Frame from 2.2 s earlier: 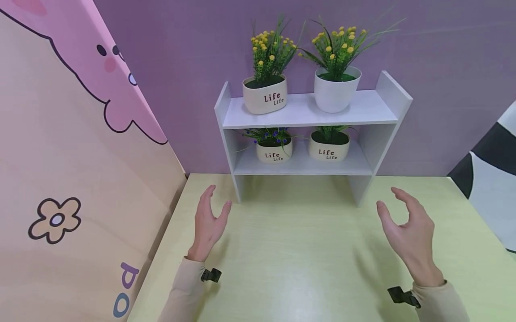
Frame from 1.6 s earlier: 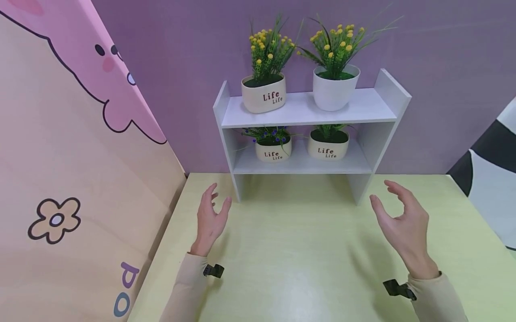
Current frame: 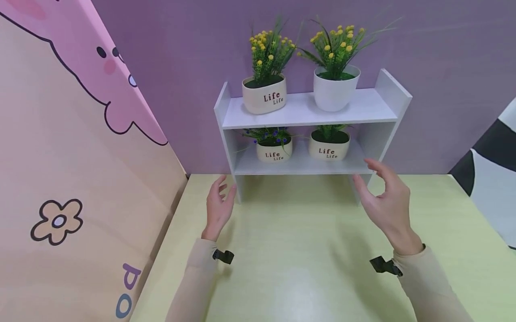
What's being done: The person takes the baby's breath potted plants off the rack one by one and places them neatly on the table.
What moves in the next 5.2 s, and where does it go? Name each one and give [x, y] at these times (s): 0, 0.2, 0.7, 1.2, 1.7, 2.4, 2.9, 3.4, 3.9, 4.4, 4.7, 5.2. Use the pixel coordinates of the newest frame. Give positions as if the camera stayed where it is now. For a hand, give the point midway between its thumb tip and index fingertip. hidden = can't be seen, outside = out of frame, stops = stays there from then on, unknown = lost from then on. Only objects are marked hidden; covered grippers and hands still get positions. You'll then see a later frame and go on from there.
left hand: [241, 180] [242, 177] [246, 168] [246, 163] stops
right hand: [365, 168] [362, 165] [352, 164] [347, 160] [341, 159] [333, 154] [325, 142] [322, 132] [321, 127] [314, 121] [312, 118] [309, 113]

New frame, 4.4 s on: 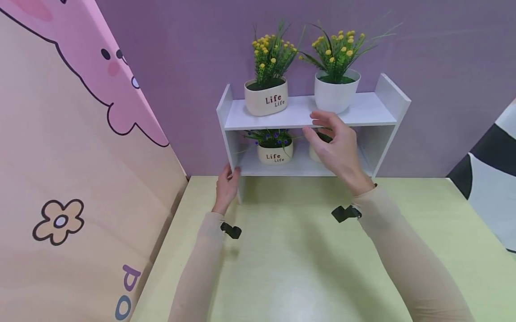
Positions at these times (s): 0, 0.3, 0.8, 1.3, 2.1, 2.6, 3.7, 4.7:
yellow flowers in oval cream "Life" pot: [266, 84] [266, 84] [266, 84] [266, 84] [266, 84] [266, 84] [263, 85] [246, 92]
right hand: [315, 123] [313, 121] [310, 116] [307, 111] [299, 105] [295, 100] [289, 93] [272, 103]

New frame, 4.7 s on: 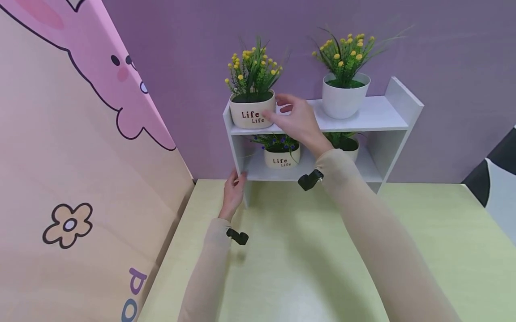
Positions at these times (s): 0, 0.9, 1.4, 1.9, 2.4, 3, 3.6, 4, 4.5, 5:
yellow flowers in oval cream "Life" pot: [252, 97] [253, 98] [254, 99] [251, 90] [256, 96] [260, 112] [260, 123] [261, 137] [262, 154] [266, 159]
right hand: [279, 106] [274, 108] [276, 107] [272, 98] [280, 104] [282, 119] [283, 131] [283, 145] [284, 158] [287, 165]

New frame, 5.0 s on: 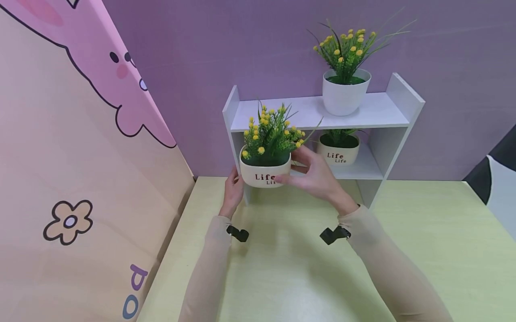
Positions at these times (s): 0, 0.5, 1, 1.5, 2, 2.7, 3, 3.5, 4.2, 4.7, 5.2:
yellow flowers in oval cream "Life" pot: [265, 157] [265, 161] [265, 169] [264, 179] [263, 193] [261, 208] [260, 214] [260, 216] stops
right hand: [287, 162] [286, 166] [286, 174] [283, 184] [283, 197] [280, 209] [279, 214] stops

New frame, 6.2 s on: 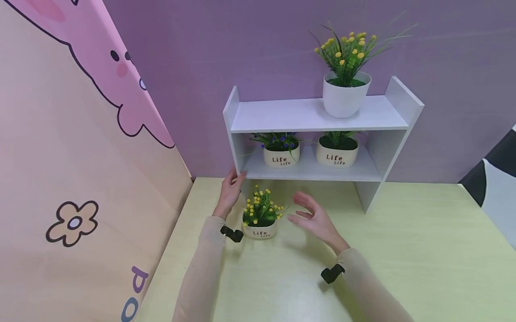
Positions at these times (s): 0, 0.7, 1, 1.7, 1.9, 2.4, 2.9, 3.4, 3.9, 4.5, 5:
right hand: [300, 203] [311, 193] [318, 188] [339, 168] [343, 163] [356, 146] [366, 129] [376, 112] [374, 98] [369, 90] [364, 87]

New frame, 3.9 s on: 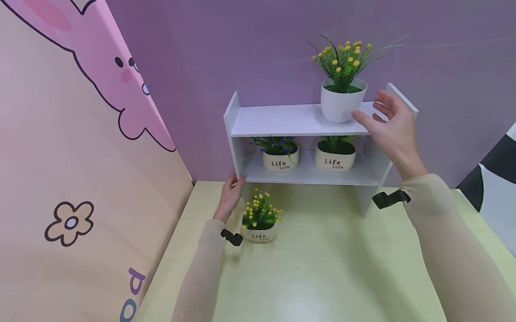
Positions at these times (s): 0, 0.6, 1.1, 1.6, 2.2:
right hand: [370, 103] [365, 96] [360, 93] stops

